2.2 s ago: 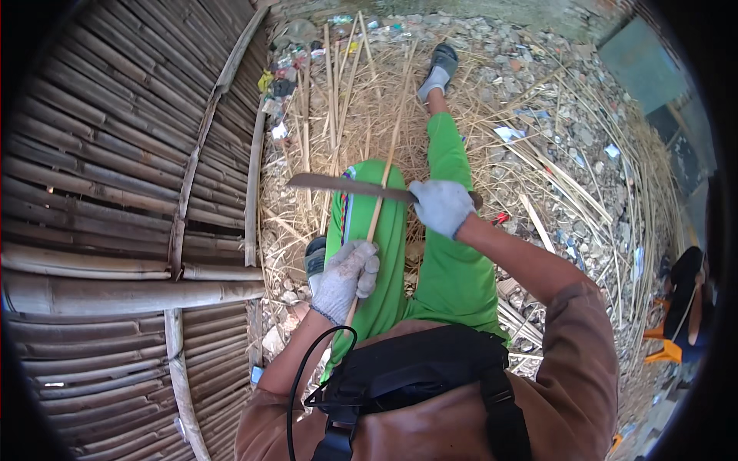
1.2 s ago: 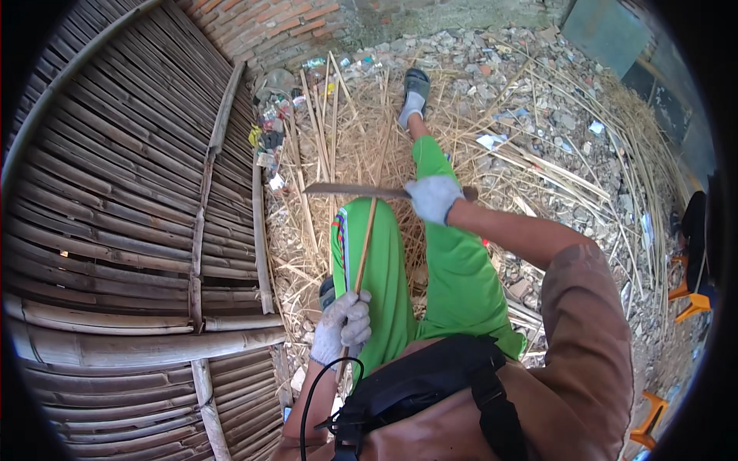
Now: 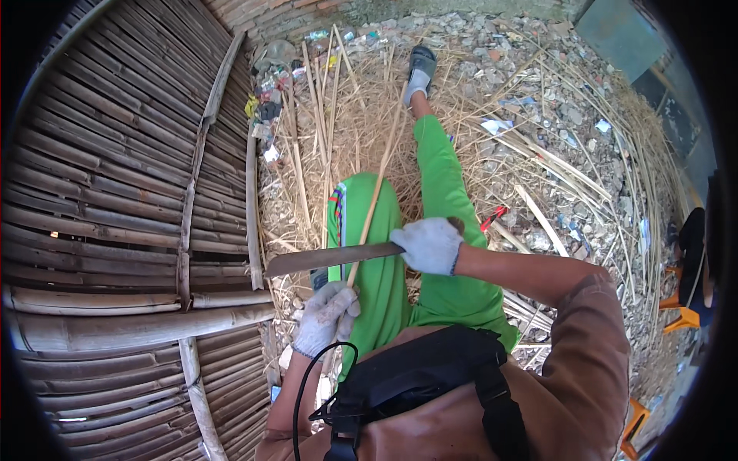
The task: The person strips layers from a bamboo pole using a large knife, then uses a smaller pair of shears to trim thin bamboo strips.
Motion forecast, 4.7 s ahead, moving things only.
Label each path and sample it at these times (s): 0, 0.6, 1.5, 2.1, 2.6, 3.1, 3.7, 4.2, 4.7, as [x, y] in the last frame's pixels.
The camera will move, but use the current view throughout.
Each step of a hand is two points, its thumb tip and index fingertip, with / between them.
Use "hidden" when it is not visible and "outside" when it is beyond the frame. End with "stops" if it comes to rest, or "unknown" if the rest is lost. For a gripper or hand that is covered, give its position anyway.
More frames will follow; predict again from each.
large knife: [360, 252] [369, 200] [369, 224] [376, 174] [373, 185] [364, 222] [374, 204] [395, 171] [391, 173]
thin bamboo strip: [372, 205] [365, 218] [370, 209] [364, 207] [361, 202] [367, 204] [374, 197] stops
left hand: [349, 290]/[355, 292] [343, 290]/[356, 294] [351, 295]/[357, 298] [332, 288]/[350, 293] [331, 288]/[347, 295] [335, 291]/[349, 298] [347, 296]/[354, 301] [344, 299]/[352, 305] [352, 299]/[355, 309]
right hand: [407, 244]/[407, 236] [413, 207]/[415, 203] [411, 224]/[413, 219] [413, 195]/[417, 192] [415, 205]/[417, 202] [408, 227]/[410, 223] [416, 209]/[416, 206] [428, 184]/[428, 181] [423, 190]/[423, 187]

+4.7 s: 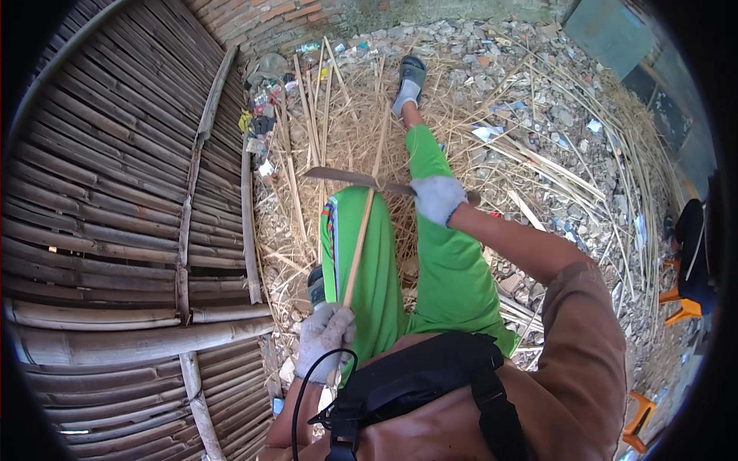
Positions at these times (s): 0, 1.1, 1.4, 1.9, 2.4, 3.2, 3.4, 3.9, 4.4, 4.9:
large knife: [383, 184] [361, 218] [356, 244] [356, 251] [509, 170] [519, 237] [519, 237] [519, 237] hidden hidden
thin bamboo strip: [368, 207] [365, 224] [365, 217] [364, 219] [291, 241] [141, 100] [142, 89] [192, 159] [273, 217] [270, 174]
small red-handled cutter: [487, 224] [487, 224] [487, 224] [487, 224] [487, 224] [487, 224] [487, 224] [524, 210] [556, 178] [324, 94]
left hand: [347, 311]/[351, 321] [339, 324]/[344, 329] [327, 319]/[342, 321] [318, 315]/[334, 315] [293, 306]/[304, 306] [193, 229]/[198, 204] [189, 214]/[203, 184] [188, 174]/[202, 143] [275, 204]/[278, 210] [289, 217]/[299, 200]
right hand: [414, 201]/[414, 198] [406, 213]/[406, 211] [402, 227]/[402, 224] [404, 235]/[402, 232] [512, 206]/[519, 203] [475, 228]/[474, 225] [481, 224]/[480, 218] [511, 214]/[515, 214] [550, 168]/[555, 167] [329, 103]/[348, 91]

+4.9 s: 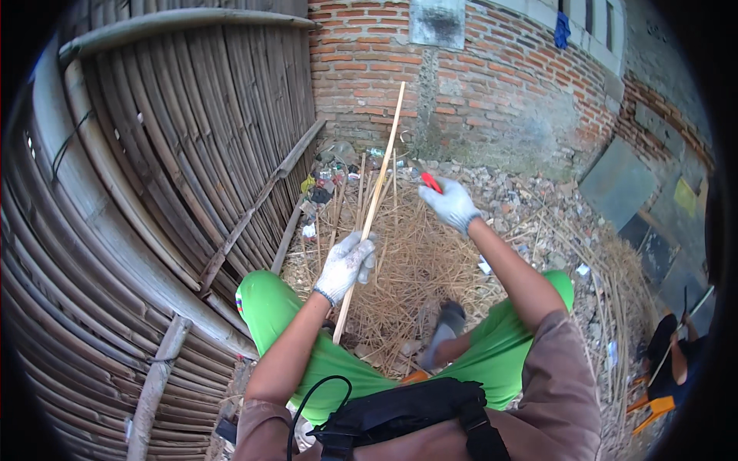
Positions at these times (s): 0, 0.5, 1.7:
thin bamboo strip: [371, 213] [419, 228] [433, 238]
small red-handled cutter: [430, 181] [453, 186] [495, 221]
left hand: [373, 243]/[377, 240] [401, 270]/[404, 265] [412, 260]/[420, 270]
right hand: [421, 190]/[429, 190] [437, 195]/[439, 213] [478, 229]/[479, 244]

